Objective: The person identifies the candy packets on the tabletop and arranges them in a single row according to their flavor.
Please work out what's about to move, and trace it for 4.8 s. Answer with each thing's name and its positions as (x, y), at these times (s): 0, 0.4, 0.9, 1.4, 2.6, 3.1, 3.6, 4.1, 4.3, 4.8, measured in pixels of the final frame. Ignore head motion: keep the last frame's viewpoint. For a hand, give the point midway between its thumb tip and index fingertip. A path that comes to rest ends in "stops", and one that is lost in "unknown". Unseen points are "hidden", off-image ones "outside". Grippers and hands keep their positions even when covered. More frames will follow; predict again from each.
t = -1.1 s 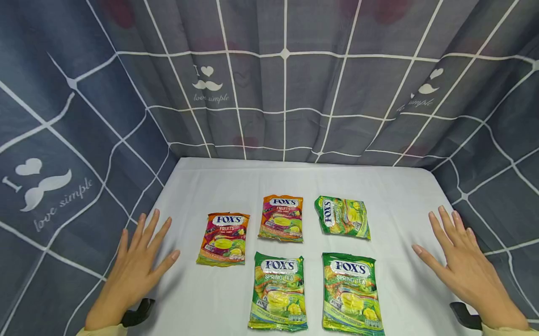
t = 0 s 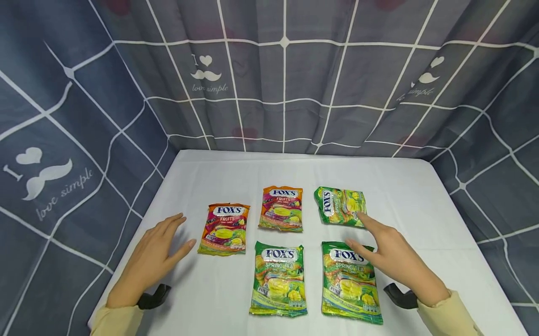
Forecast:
orange Fox's Fruits candy packet: (225, 229) (225, 229) (225, 229) (225, 229) (225, 228) (225, 228) (221, 224) (209, 210) (206, 201) (199, 189)
left hand: (186, 233) (186, 234) (191, 235) (193, 231) (203, 230) (203, 229) (198, 223) (186, 207) (184, 198) (176, 185)
right hand: (352, 228) (319, 226) (289, 226) (268, 225) (239, 236) (239, 234) (234, 228) (223, 211) (218, 203) (208, 192)

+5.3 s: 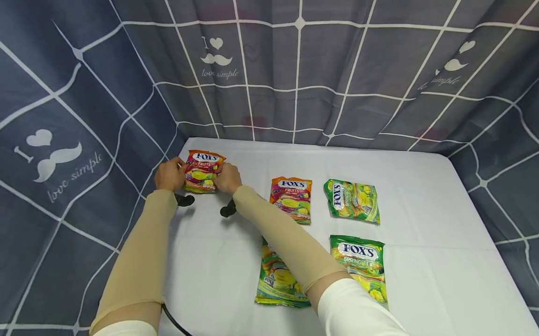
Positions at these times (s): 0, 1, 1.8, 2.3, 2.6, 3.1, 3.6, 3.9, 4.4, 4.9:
left hand: (180, 167) (178, 170) (191, 162) (224, 166) (243, 176) (262, 197) (265, 206) (270, 205) stops
right hand: (211, 177) (211, 177) (220, 170) (238, 174) (254, 181) (296, 199) (307, 208) stops

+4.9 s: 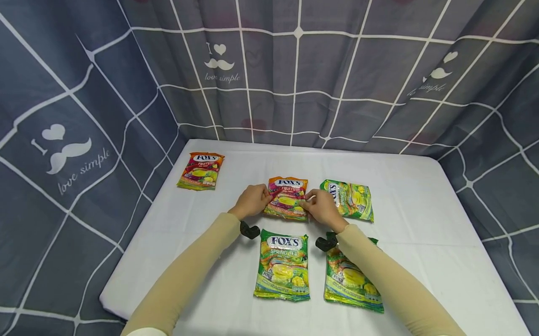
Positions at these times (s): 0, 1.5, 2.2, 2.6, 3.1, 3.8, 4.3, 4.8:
orange Fox's Fruits candy packet: (287, 198) (254, 173) (247, 173) stops
left hand: (268, 200) (232, 174) (224, 176) (224, 176) (224, 176) (231, 174) (263, 172) (299, 178)
right hand: (301, 203) (263, 177) (255, 177) (255, 177) (256, 178) (264, 174) (299, 173) (349, 180)

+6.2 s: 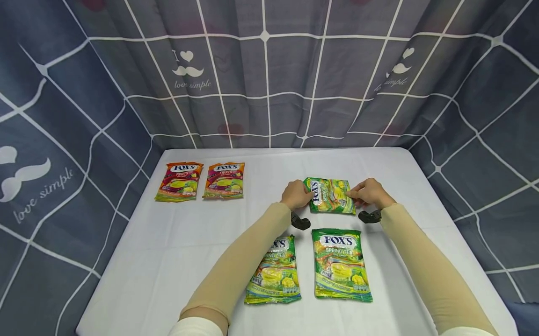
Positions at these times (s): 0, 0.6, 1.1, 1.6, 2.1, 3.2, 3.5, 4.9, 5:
green Fox's Spring Tea candy packet: (329, 196) (328, 195) (312, 190) (295, 183) (282, 178) (273, 178) (273, 177) (269, 180) (269, 180)
left hand: (310, 199) (307, 195) (291, 183) (278, 170) (269, 163) (265, 162) (264, 163) (264, 165) (263, 171)
right hand: (349, 196) (347, 195) (329, 195) (308, 194) (285, 193) (269, 194) (267, 193) (274, 205) (276, 209)

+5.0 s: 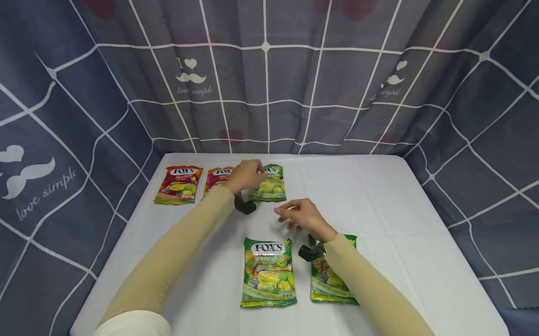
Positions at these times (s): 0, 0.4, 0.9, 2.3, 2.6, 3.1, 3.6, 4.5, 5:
green Fox's Spring Tea candy packet: (269, 273) (269, 273) (269, 273) (269, 271) (269, 271) (275, 268) (289, 244) (308, 200) (311, 186)
left hand: (262, 175) (254, 214) (240, 245) (246, 273) (246, 272) (253, 268) (266, 243) (289, 200) (293, 186)
right hand: (275, 212) (283, 231) (289, 254) (287, 275) (287, 275) (294, 270) (307, 244) (326, 200) (328, 187)

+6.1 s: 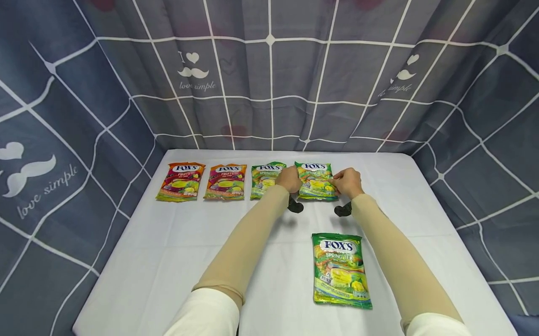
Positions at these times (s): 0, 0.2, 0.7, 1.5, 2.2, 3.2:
left hand: (297, 181) (296, 183) (297, 180) (304, 199) (311, 261) (318, 277)
right hand: (331, 180) (331, 180) (335, 179) (345, 200) (365, 247) (361, 273)

